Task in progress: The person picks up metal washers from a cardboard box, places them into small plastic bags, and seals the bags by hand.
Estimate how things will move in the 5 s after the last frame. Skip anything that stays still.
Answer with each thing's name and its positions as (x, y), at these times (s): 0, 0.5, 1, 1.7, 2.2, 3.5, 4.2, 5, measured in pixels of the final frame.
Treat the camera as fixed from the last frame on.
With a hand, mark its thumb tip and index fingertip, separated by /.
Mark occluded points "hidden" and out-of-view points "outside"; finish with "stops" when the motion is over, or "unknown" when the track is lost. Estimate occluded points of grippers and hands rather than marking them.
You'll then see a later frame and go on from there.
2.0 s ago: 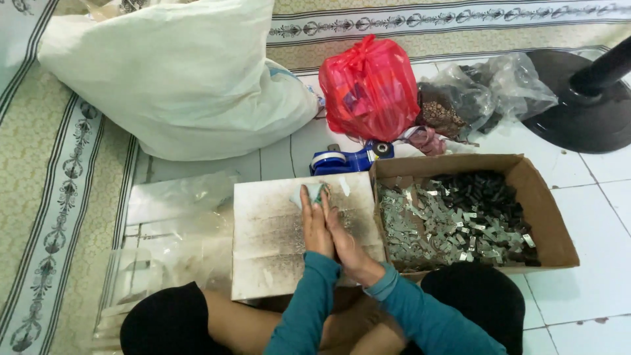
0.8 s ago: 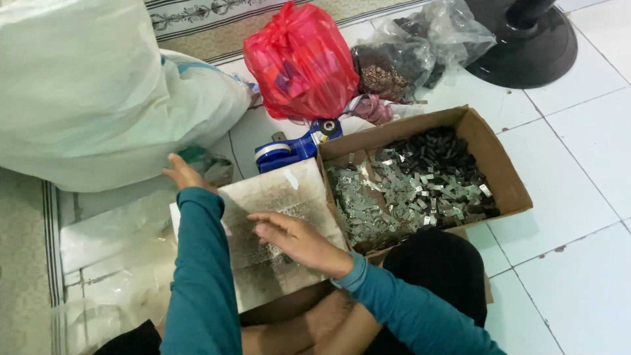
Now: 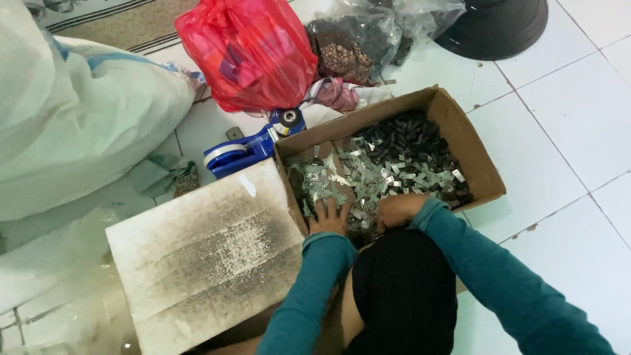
clear plastic bag of washers: hidden (371, 219) (370, 217) (369, 217) (368, 216) (329, 218) stops
left hand: (336, 240)/(347, 204) (337, 232)/(340, 210) (340, 221)/(342, 211) (337, 218)/(338, 208) (337, 209)/(337, 211) (278, 194)/(278, 167) (283, 197)/(288, 172) (287, 197)/(290, 170)
right hand: (384, 225)/(382, 229) (371, 201)/(366, 189) (374, 215)/(366, 189) (374, 214)/(369, 194) (365, 216)/(370, 200) (311, 194)/(298, 173) (318, 177)/(316, 170) (311, 182)/(305, 176)

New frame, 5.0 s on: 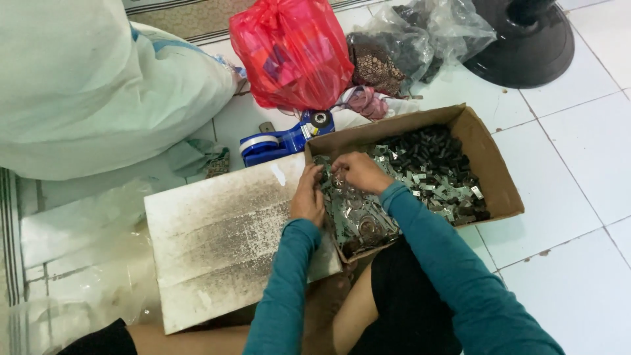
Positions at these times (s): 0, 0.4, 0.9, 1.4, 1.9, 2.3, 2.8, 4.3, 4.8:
clear plastic bag of washers: (357, 212) (346, 226) (346, 226) (356, 225) (354, 223) (357, 232) (357, 232) (357, 228) (349, 242)
round metal washer: hidden (290, 204) (270, 222) (258, 228) stops
round metal washer: hidden hidden hidden hidden hidden (328, 203) (280, 212) (263, 209) (263, 209)
left hand: (315, 189)/(322, 164) (295, 201)/(289, 180) (287, 208)/(287, 190) (348, 210)/(342, 183) (334, 201)/(337, 182) (318, 211)/(315, 193) (292, 222)/(294, 207) (344, 212)/(341, 185) (296, 217)/(281, 191)
right hand: (338, 178)/(332, 173) (304, 191)/(296, 184) (316, 180)/(311, 174) (353, 195)/(354, 196) (354, 199)/(353, 200) (330, 203)/(328, 195) (341, 195)/(344, 189) (349, 197)/(349, 196) (293, 206)/(285, 189)

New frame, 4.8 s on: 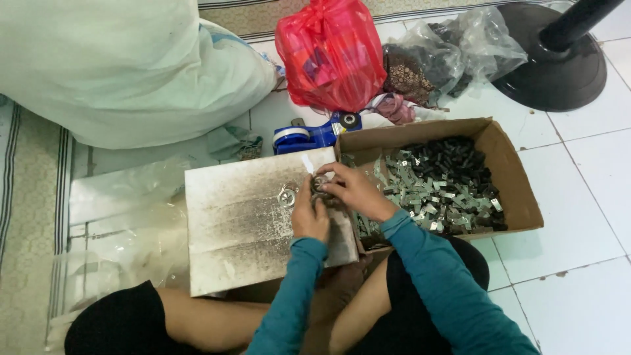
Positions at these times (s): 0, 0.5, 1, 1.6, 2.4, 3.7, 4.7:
clear plastic bag of washers: (369, 226) (380, 216) (375, 222) (377, 220) (377, 220) (368, 225) (376, 222)
round metal washer: (320, 183) (296, 195) stops
round metal washer: hidden hidden hidden (342, 189) (305, 192) (297, 199) (297, 199)
left hand: (319, 200)/(309, 175) (366, 204)/(371, 189) (365, 209)/(365, 196) (334, 193)/(333, 178) (322, 195)/(324, 183) (356, 201)/(359, 191) (339, 197)/(335, 182)
right hand: (321, 187)/(314, 170) (375, 190)/(374, 187) (374, 194)/(372, 200) (345, 186)/(343, 179) (362, 189)/(362, 184) (377, 205)/(377, 210) (350, 187)/(345, 180)

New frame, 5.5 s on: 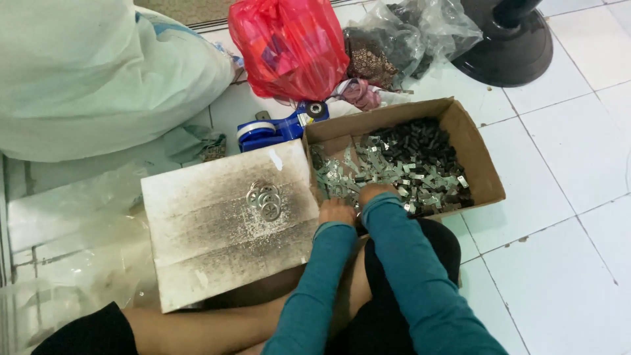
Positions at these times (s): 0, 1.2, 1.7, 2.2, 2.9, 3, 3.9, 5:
clear plastic bag of washers: (357, 209) (351, 214) (351, 214) (351, 214) (347, 190) (351, 192) (349, 195) (349, 212)
round metal washer: hidden (302, 191) (280, 196) stops
round metal washer: hidden hidden hidden (318, 178) (262, 197) stops
left hand: (346, 218)/(347, 217) (295, 196)/(292, 181) (328, 196)/(335, 182) (319, 183)/(320, 172) (319, 174)/(325, 161) (329, 178)/(334, 165) (323, 166)/(323, 148) (318, 171)/(317, 155)
right hand: (368, 209)/(370, 210) (314, 185)/(310, 185) (335, 195)/(330, 194) (323, 181)/(322, 176) (338, 153)/(334, 144) (341, 154)/(337, 147) (351, 168)/(353, 160) (333, 163)/(328, 158)

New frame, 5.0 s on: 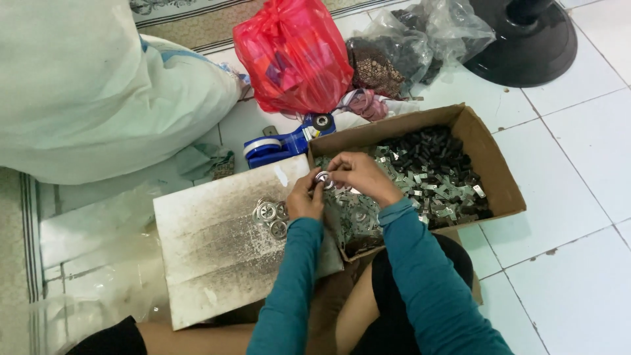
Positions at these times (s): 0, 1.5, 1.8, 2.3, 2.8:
round metal washer: (323, 178) (275, 214) stops
round metal washer: hidden hidden hidden (291, 218) (259, 252)
left hand: (320, 184)/(318, 168) (343, 208)/(341, 180) (343, 215)/(340, 186) (296, 229)/(297, 213) (146, 268)/(145, 253)
right hand: (331, 177)/(327, 172) (344, 181)/(339, 175) (351, 190)/(348, 182) (296, 215)/(291, 202) (173, 269)/(169, 263)

